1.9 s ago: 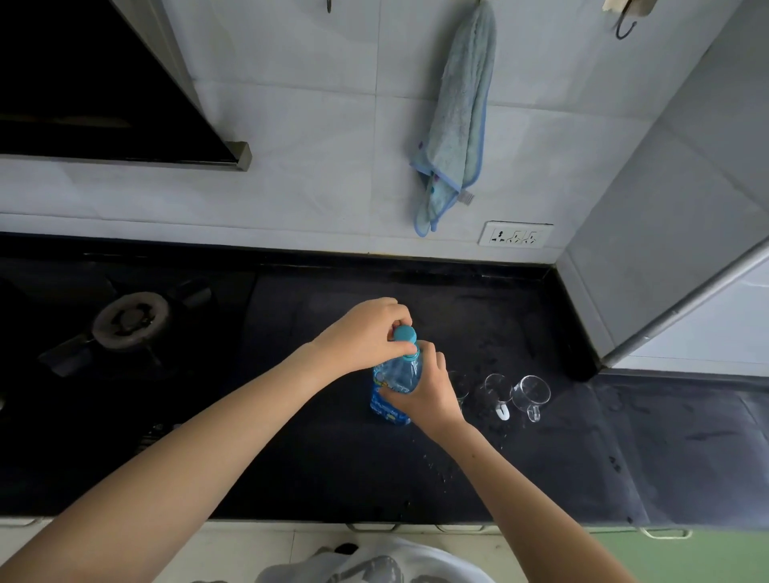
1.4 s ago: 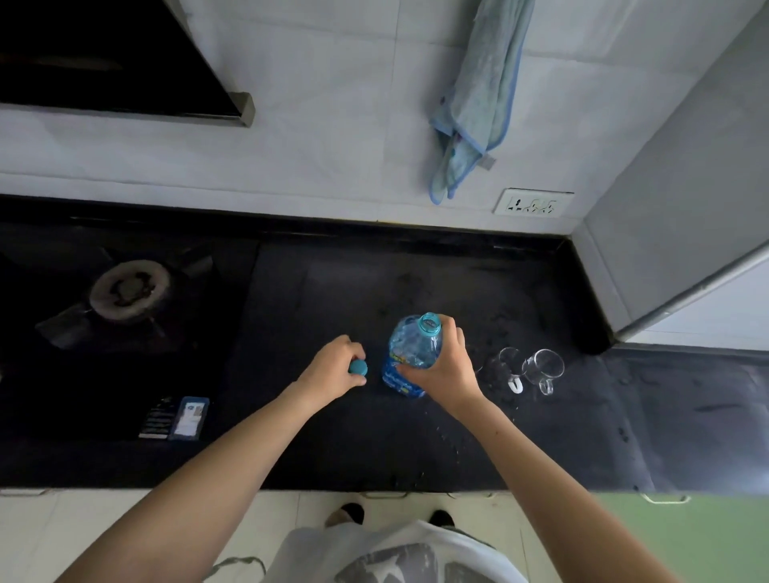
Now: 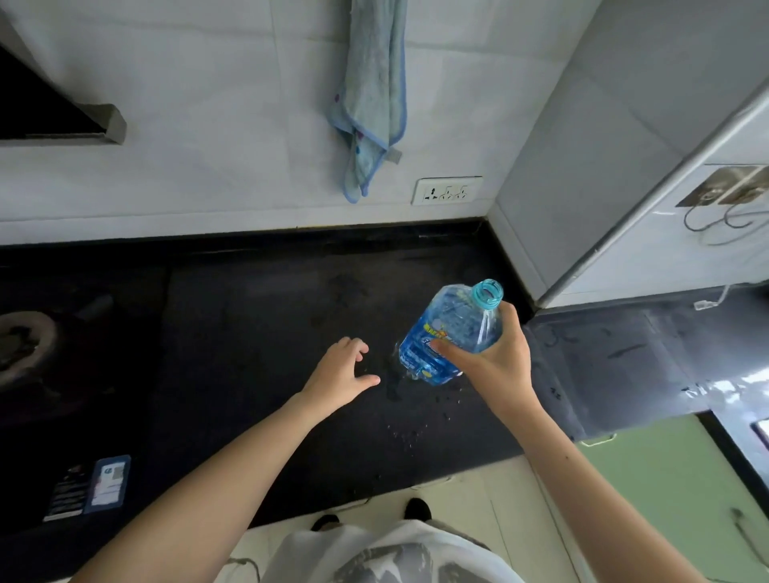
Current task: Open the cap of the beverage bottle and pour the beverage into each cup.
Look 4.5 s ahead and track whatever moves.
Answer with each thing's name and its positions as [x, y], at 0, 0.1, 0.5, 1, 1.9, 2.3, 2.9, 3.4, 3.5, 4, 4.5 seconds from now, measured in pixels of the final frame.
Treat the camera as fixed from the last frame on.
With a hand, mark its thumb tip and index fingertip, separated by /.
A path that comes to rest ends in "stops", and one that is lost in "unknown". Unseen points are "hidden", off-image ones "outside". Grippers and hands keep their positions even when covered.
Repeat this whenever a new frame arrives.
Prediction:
blue plastic beverage bottle: [448, 333] [461, 335] [470, 333] [479, 310] [513, 181] [541, 127] [565, 84] [555, 66] [557, 59] [548, 52] [550, 39]
glass cup with green handle: [402, 358] [402, 358] [407, 350] [397, 331] [451, 222] [478, 210] [479, 194] [473, 183] [471, 181] [466, 183] [464, 185]
left hand: [377, 377]/[366, 349] [388, 375]/[376, 343] [406, 371]/[404, 331] [401, 354]/[394, 326] [463, 253]/[437, 195] [484, 240]/[457, 180] [486, 219]/[461, 166] [484, 208]/[460, 154] [482, 205]/[459, 151] [477, 208]/[455, 153] [477, 213]/[450, 154]
right hand: [431, 342]/[476, 304] [445, 342]/[488, 305] [454, 345]/[495, 307] [459, 326]/[497, 279] [486, 223]/[498, 134] [512, 178]/[517, 79] [538, 138]/[534, 29] [539, 117]/[530, 12] [537, 111]/[528, 6] [525, 101]/outside [528, 94]/outside

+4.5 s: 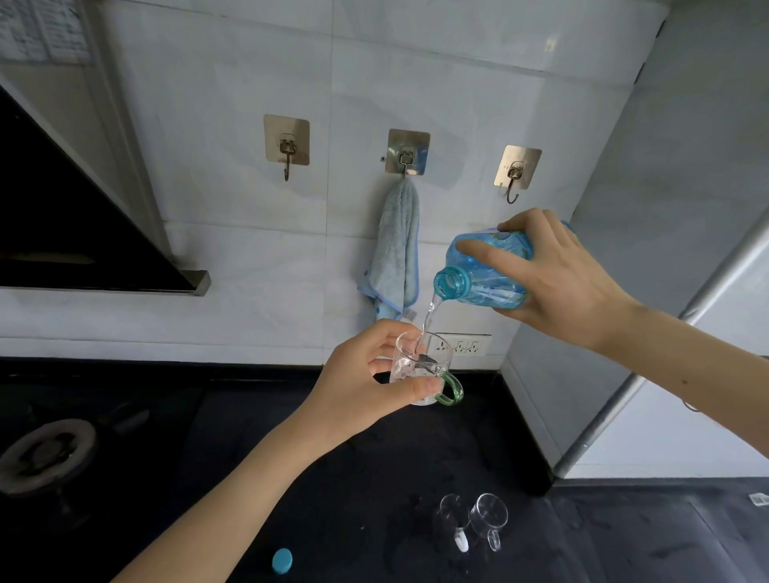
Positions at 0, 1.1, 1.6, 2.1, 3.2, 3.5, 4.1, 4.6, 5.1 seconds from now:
blue plastic beverage bottle: [496, 268] [508, 254] [511, 250] [511, 249] [473, 375] [469, 433] [440, 535] [438, 569] [441, 565]
glass cup with green handle: [421, 368] [425, 374] [427, 370] [426, 371] [411, 408] [395, 446] [386, 518] [374, 537] [376, 541]
left hand: [439, 386]/[425, 337] [444, 392]/[431, 344] [447, 388]/[431, 339] [445, 389]/[431, 341] [424, 433]/[414, 386] [404, 474]/[397, 427] [388, 544]/[392, 510] [375, 567]/[375, 531] [374, 572]/[377, 535]
right hand: [488, 297]/[466, 240] [495, 282]/[478, 225] [498, 276]/[483, 219] [499, 275]/[482, 218] [455, 397]/[472, 329] [445, 440]/[483, 386] [414, 540]/[462, 492] [415, 580]/[459, 532] [420, 578]/[464, 533]

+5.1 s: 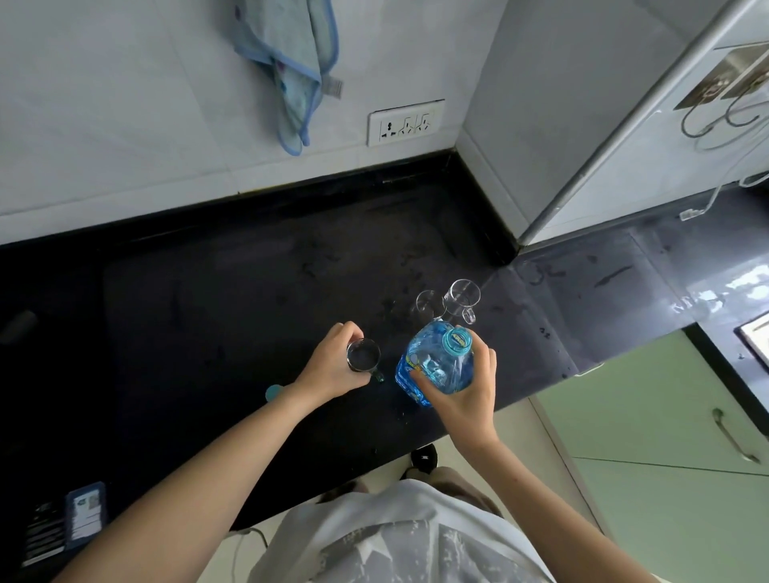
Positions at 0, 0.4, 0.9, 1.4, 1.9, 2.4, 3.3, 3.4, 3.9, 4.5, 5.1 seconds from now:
blue plastic beverage bottle: [434, 362] [440, 359] [461, 354] [464, 351] [462, 358] [475, 282] outside outside outside outside outside
glass cup with white handle: [428, 305] [428, 305] [428, 305] [430, 307] [409, 283] [391, 229] [433, 163] [433, 168] [425, 190] [448, 188] [454, 195]
left hand: [367, 377]/[362, 349] [386, 347]/[382, 308] [427, 328]/[417, 284] [436, 326]/[429, 294] [419, 304]/[408, 267] [416, 259]/[397, 200] [478, 191]/[455, 101] [478, 195]/[455, 103] [474, 218]/[448, 132] [498, 216]/[474, 122] [503, 223]/[478, 137]
right hand: [414, 376]/[453, 331] [417, 374]/[457, 329] [437, 368]/[479, 324] [439, 367]/[480, 322] [439, 372]/[476, 324] [441, 296]/[485, 230] [505, 65]/outside [508, 57]/outside [504, 44]/outside [532, 11]/outside outside

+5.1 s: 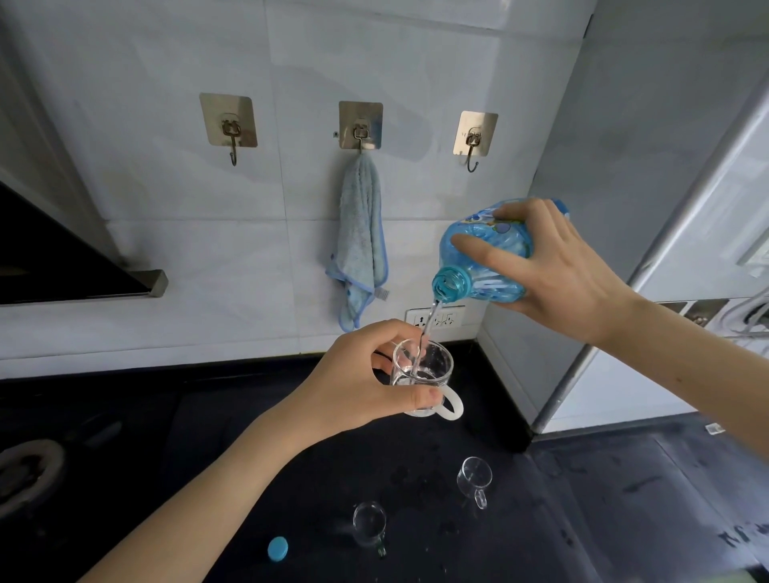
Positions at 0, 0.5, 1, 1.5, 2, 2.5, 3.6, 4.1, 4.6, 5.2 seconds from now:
blue plastic beverage bottle: [491, 251] [496, 250] [497, 246] [492, 270] [473, 355] [483, 450] [489, 525] [489, 526] [490, 527] [492, 518]
glass cup with white handle: [422, 376] [423, 379] [424, 383] [426, 388] [425, 410] [415, 437] [422, 496] [423, 504] [420, 511] [420, 511]
left hand: [442, 395]/[435, 348] [442, 398]/[436, 350] [443, 405]/[435, 357] [446, 412]/[439, 357] [444, 434]/[438, 385] [430, 463]/[426, 418] [428, 523]/[425, 487] [427, 530]/[425, 495] [443, 517]/[440, 469] [470, 494]/[472, 451]
right hand: [478, 284]/[462, 231] [480, 280]/[465, 229] [483, 277]/[468, 225] [481, 301]/[463, 252] [456, 387]/[452, 325] [460, 468]/[485, 406] [465, 536]/[507, 491] [466, 539]/[509, 495] [466, 537]/[510, 495] [469, 530]/[510, 491]

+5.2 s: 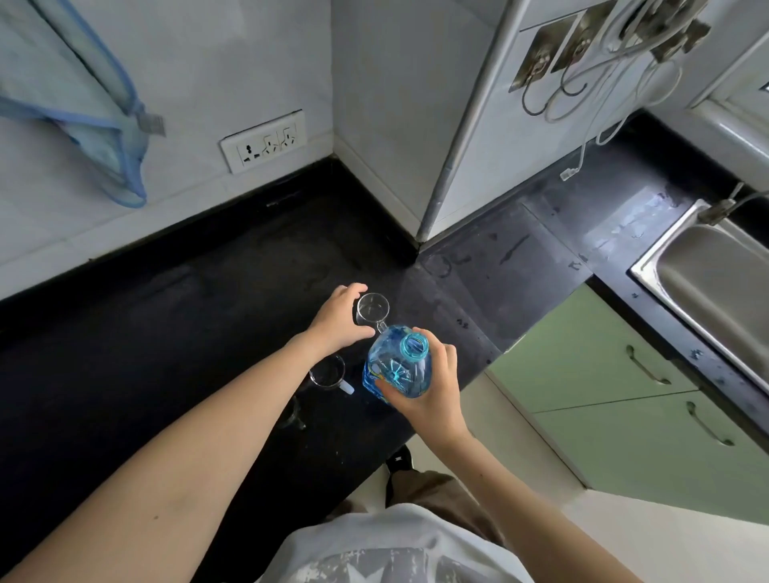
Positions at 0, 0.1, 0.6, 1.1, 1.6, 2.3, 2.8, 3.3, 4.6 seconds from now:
blue plastic beverage bottle: [398, 362] [397, 361] [397, 362] [395, 352] [345, 199] outside outside outside outside
glass cup with clear handle: [371, 310] [372, 310] [360, 304] [318, 302] [270, 275] [251, 240] [254, 256] [262, 267] [264, 292]
left hand: [373, 332]/[364, 289] [373, 332]/[368, 292] [369, 324]/[353, 299] [334, 325]/[313, 296] [302, 302]/[266, 239] [285, 263]/[235, 192] [287, 280]/[239, 200] [296, 292]/[246, 208] [305, 306]/[252, 240]
right hand: [378, 382]/[409, 329] [377, 382]/[409, 329] [378, 384]/[409, 331] [375, 366]/[398, 313] [337, 244]/[326, 146] [276, 69]/outside [271, 25]/outside outside outside

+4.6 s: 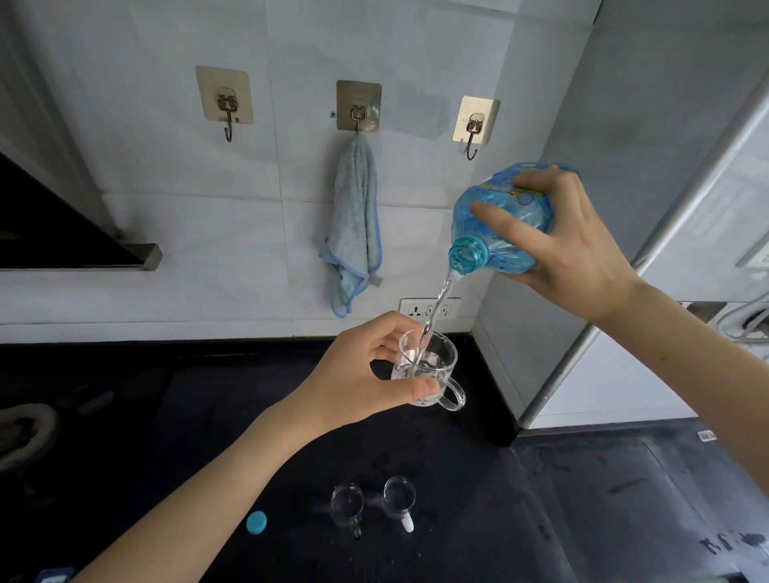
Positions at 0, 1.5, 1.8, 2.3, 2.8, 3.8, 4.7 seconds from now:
blue plastic beverage bottle: [506, 219] [497, 369] [507, 447] [489, 496] [491, 495] [485, 474] [480, 471]
blue bottle cap: [256, 522] [256, 522] [256, 522] [256, 522] [256, 522] [256, 522] [274, 506]
glass cup with clear handle: [424, 367] [436, 392] [441, 428] [439, 474] [434, 481] [430, 490] [430, 490]
left hand: [438, 383]/[427, 344] [449, 415]/[444, 373] [450, 451]/[445, 413] [442, 499]/[436, 468] [436, 503]/[435, 476] [355, 473]/[345, 446] [280, 514]/[277, 498]
right hand: [482, 247]/[482, 197] [479, 395]/[497, 336] [483, 453]/[518, 404] [467, 498]/[504, 457] [469, 504]/[511, 465] [462, 478]/[504, 444] [460, 471]/[504, 440]

